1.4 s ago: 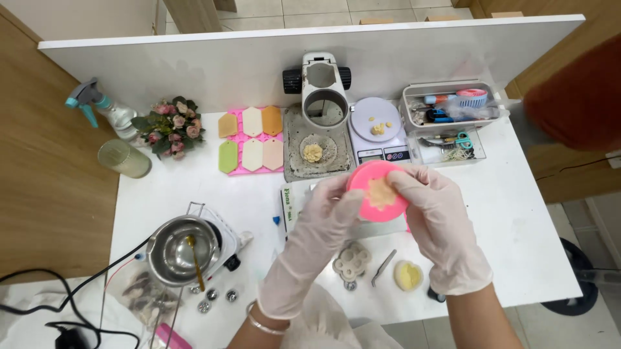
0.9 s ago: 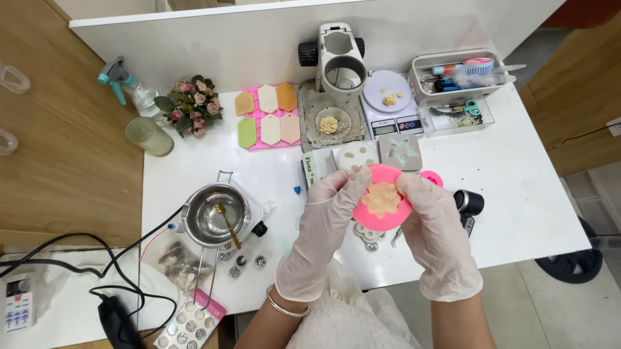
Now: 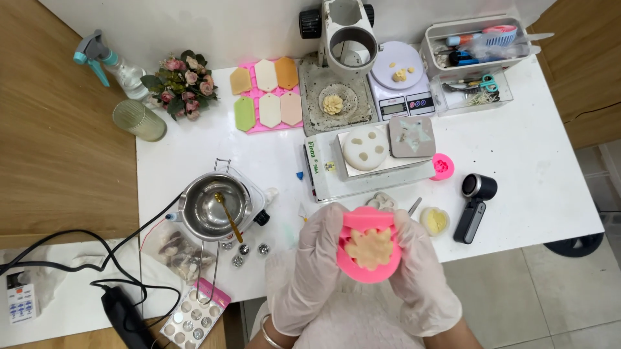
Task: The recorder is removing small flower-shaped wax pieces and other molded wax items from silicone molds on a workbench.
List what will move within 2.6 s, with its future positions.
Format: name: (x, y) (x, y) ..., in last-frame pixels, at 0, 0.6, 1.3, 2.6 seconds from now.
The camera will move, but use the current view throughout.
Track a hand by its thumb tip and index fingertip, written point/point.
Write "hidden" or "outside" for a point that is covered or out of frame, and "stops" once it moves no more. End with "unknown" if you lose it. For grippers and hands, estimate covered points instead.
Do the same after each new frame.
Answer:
round pink silicone mold with wax flower: (369, 246) (391, 243) (412, 264) (399, 235)
left hand: (334, 213)/(351, 229) (369, 212)/(369, 219) (385, 229)/(390, 238) (434, 286)/(382, 203)
right hand: (406, 216)/(374, 216) (408, 225)/(404, 200) (443, 222)/(415, 225) (445, 213)/(420, 217)

